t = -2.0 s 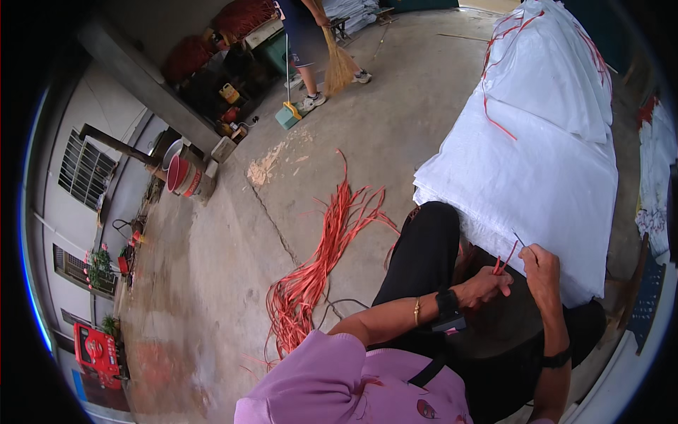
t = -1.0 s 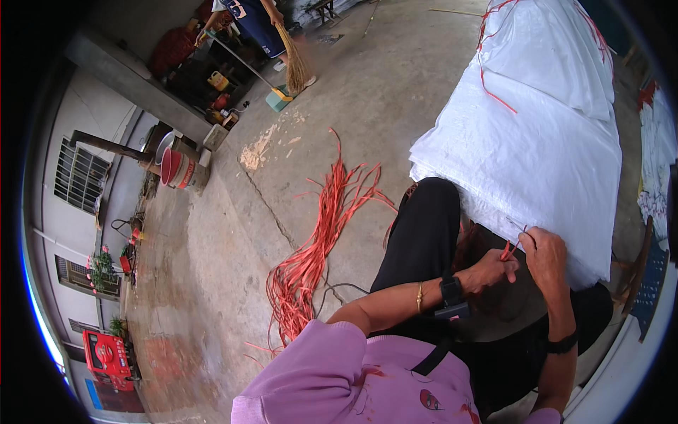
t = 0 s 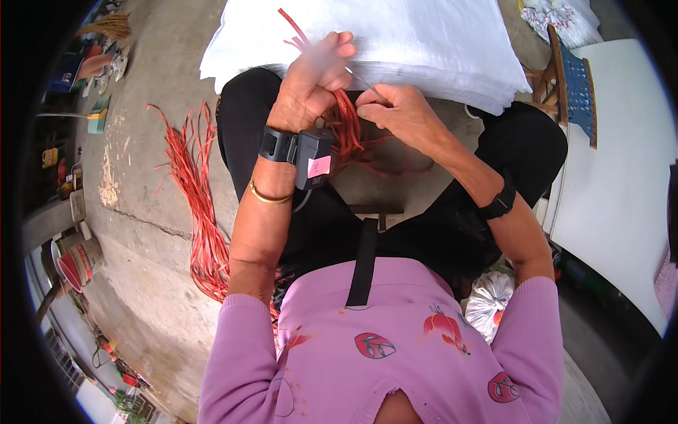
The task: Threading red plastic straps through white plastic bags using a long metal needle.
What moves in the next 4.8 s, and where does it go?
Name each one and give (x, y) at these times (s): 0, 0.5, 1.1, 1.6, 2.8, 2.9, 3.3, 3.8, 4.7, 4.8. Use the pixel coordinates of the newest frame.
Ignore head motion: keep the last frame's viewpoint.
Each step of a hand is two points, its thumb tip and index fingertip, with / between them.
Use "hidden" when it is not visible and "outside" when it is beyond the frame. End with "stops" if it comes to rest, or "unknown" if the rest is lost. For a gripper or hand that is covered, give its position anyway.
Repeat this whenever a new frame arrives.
long metal needle: (360, 81) (359, 87) (463, 22) (347, 117) (389, 53) (389, 56) (385, 67) (430, 40) (461, 49) (463, 51)
small bunch of red plastic straps: (345, 122) (331, 107) (331, 108) (323, 106) (359, 136) (359, 135) (356, 125) (362, 79) (374, 135) (382, 133)
single red plastic strap: (293, 25) (351, 97) (427, 20) (327, 79) (364, 108) (362, 108) (364, 102) (397, 88) (462, 110) (464, 111)
left hand: (331, 35)/(350, 37) (285, 26)/(302, 25) (278, 31)/(293, 31) (304, 28)/(322, 26) (376, 57)/(385, 66) (375, 57)/(384, 66) (370, 54)/(381, 62) (377, 44)/(392, 55) (388, 49)/(387, 48) (396, 50)/(393, 48)
right hand: (363, 109)/(364, 111) (382, 105)/(391, 113) (444, 51)/(442, 61) (374, 122)/(383, 128) (407, 60)/(422, 75) unknown

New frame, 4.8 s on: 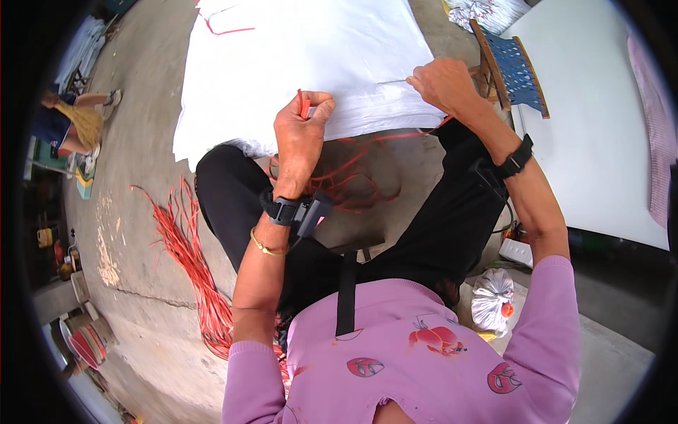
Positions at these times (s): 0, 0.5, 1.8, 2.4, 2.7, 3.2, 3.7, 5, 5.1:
long metal needle: (392, 81) (392, 74) (370, 19) (334, 33) (350, 46) (352, 39) (348, 69) (286, 59) (288, 65)
small bunch of red plastic straps: (337, 178) (349, 179) (356, 151) (344, 139) (347, 140) (364, 163) (343, 177) (313, 183) (308, 185)
single red plastic strap: (408, 135) (400, 148) (400, 140) (399, 140) (397, 141) (407, 141) (395, 142) (369, 135) (363, 129)
white woven plastic bag: (307, 58) (306, 56) (296, 27) (282, 39) (282, 33) (289, 54) (282, 51) (276, 53) (271, 56)
left hand: (330, 101)/(328, 100) (381, 80)/(373, 75) (338, 34)/(341, 47) (320, 48)/(314, 65) (317, 52)/(310, 68) (354, 73)/(357, 57) (308, 73)/(310, 60) (266, 101)/(257, 87) (250, 103)/(246, 95)
right hand: (411, 76)/(425, 77) (408, 76)/(421, 77) (394, 45)/(394, 34) (362, 49)/(369, 55) (375, 48)/(393, 60) (369, 40)/(382, 67) (365, 65)/(396, 74) (306, 54)/(342, 74) (305, 59)/(348, 73)

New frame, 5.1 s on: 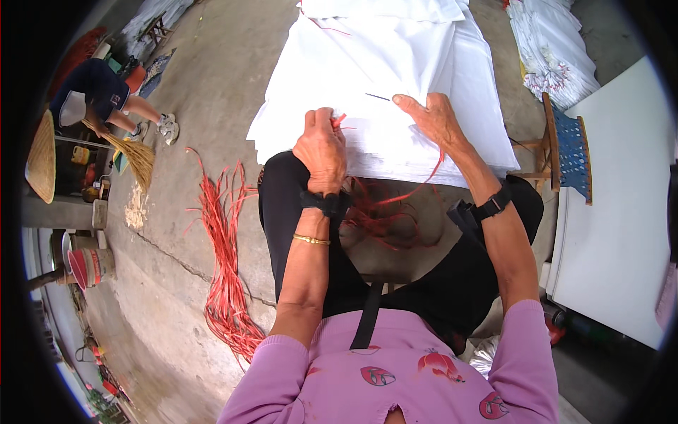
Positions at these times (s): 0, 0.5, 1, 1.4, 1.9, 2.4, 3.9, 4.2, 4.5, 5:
long metal needle: (379, 98) (367, 86) (351, 93) (361, 93) (354, 86) (370, 85) hidden hidden hidden hidden
small bunch of red plastic straps: (366, 212) (344, 169) (338, 165) (357, 209) (384, 218) (378, 220) (385, 225) (379, 208) (388, 213) (370, 206)
single red plastic strap: (429, 178) (414, 173) (418, 167) (413, 164) (410, 165) (414, 163) (420, 158) (426, 162) (433, 158) (443, 162)
white woven plastic bag: (360, 79) (360, 71) (363, 71) (362, 74) (370, 65) (377, 64) (386, 67) (384, 59) (380, 62) (359, 54)
left hand: (335, 121)/(333, 112) (381, 116)/(385, 103) (372, 113)/(376, 101) (313, 115)/(312, 105) (378, 105)/(371, 90) (346, 110)/(347, 99) (389, 111)/(384, 108) (354, 102)/(352, 98) (379, 105)/(373, 96) (404, 104)/(406, 89)
right hand: (396, 98)/(429, 122) (388, 85)/(403, 116) (383, 91)/(409, 116) (378, 95)/(410, 112) (373, 90)/(400, 118) (385, 87)/(415, 110) (394, 84)/(415, 106) (401, 92)/(425, 105) (395, 103)/(427, 111) (420, 80)/(425, 89)

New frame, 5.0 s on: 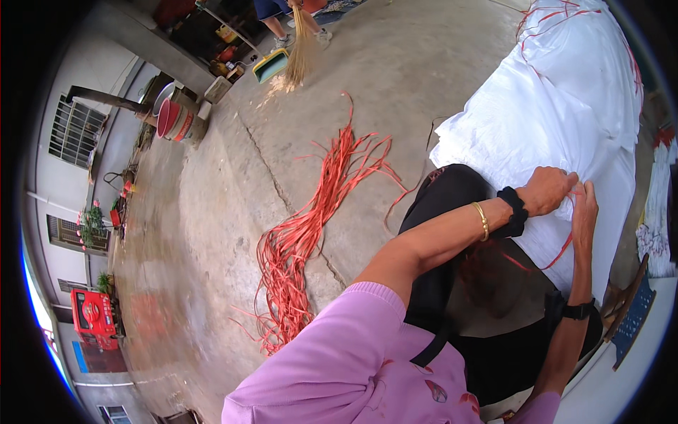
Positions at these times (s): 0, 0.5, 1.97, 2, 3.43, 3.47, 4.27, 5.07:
long metal needle: hidden hidden (555, 192) (557, 191) hidden hidden hidden (587, 250)
small bunch of red plastic straps: (485, 254) (565, 170) (509, 219) (514, 210) (503, 212) (502, 204) (522, 173) (517, 157)
single red plastic strap: (556, 258) (585, 206) (553, 167) (555, 166) (561, 270) (557, 273) (572, 44) (574, 91)
white woven plastic bag: (551, 127) (542, 124) (553, 137) (554, 133) (566, 133) (565, 125) (616, 90) (605, 73)
left hand: (561, 193)/(568, 182) (562, 178)/(567, 170) (540, 144)/(541, 149) (537, 143)/(540, 149) (517, 146)/(516, 146) (511, 138)/(509, 139) (548, 84)/(552, 90) (556, 53)/(550, 46)
right hand: (581, 182)/(578, 191) (570, 192)/(560, 189) (563, 210)/(563, 213) (561, 207)/(561, 209) (538, 420)/(525, 420) (545, 413)/(536, 413) (625, 277)/(614, 277) (582, 249)/(569, 250)

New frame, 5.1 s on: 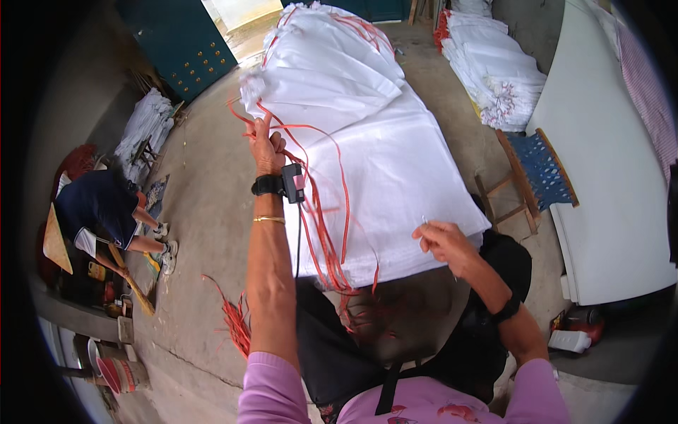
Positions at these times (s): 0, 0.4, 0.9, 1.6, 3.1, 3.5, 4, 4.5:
long metal needle: (425, 222) (420, 251) hidden hidden (387, 225) (390, 230) (388, 235) (403, 210)
small bunch of red plastic straps: (318, 228) (309, 232) (295, 249) (341, 265) (365, 291) (366, 294) (369, 296) (376, 293)
single red plastic strap: (312, 129) (309, 143) (317, 167) (327, 206) stops
white woven plastic bag: (318, 85) (319, 85) (321, 115) hidden hidden hidden hidden hidden
left hand: (272, 126)/(268, 122) (297, 97)/(284, 76) (294, 111)/(277, 105) (310, 181)/(328, 181) (389, 238)/(394, 249) (392, 239)/(395, 250) (393, 239)/(395, 252) (366, 227)/(379, 231)
right hand: (419, 228)/(412, 239) (424, 255)/(420, 267) (431, 272)/(430, 275) (362, 245)/(364, 240) (398, 227)/(398, 229) (400, 229)/(403, 233) (400, 236)/(403, 237) (395, 224)/(393, 227)

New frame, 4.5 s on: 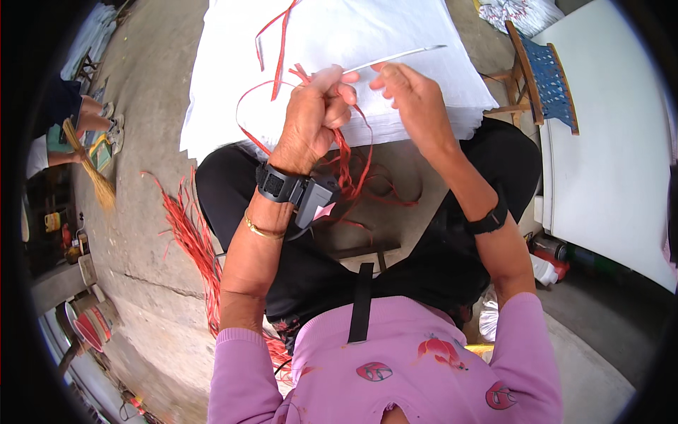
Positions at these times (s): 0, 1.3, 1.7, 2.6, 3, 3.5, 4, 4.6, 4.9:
long metal needle: (395, 57) (413, 75) (447, 35) (446, 30) (409, 15) (361, 34) (375, 48) (401, 37) (416, 35)
small bunch of red plastic straps: (343, 164) (355, 180) (357, 183) (367, 187) (373, 193) (365, 143) (363, 153) (338, 144) (234, 206)
single red plastic strap: (369, 132) (440, 143) (458, 136) (469, 132) (430, 125) (407, 136) (433, 131) (437, 113) (445, 110)
white woven plastic bag: (339, 45) (334, 53) (342, 43) (332, 34) (326, 16) (310, 26) (313, 23) (322, 55) (335, 41)
left hand: (337, 72)/(355, 79) (378, 93)/(375, 89) (362, 79)/(365, 76) (422, 76)/(403, 43) (374, 38)/(379, 47) (356, 48)/(352, 65) (344, 51)/(337, 63) (420, 81)/(416, 60) (139, 187)/(123, 179)
right hand: (383, 71)/(376, 77) (432, 73)/(445, 79) (460, 59)/(467, 59) (466, 54)/(472, 51) (428, 50)/(432, 39) (379, 57)/(382, 51) (405, 53)/(420, 69) (429, 39)/(423, 58) (435, 41)/(433, 52)

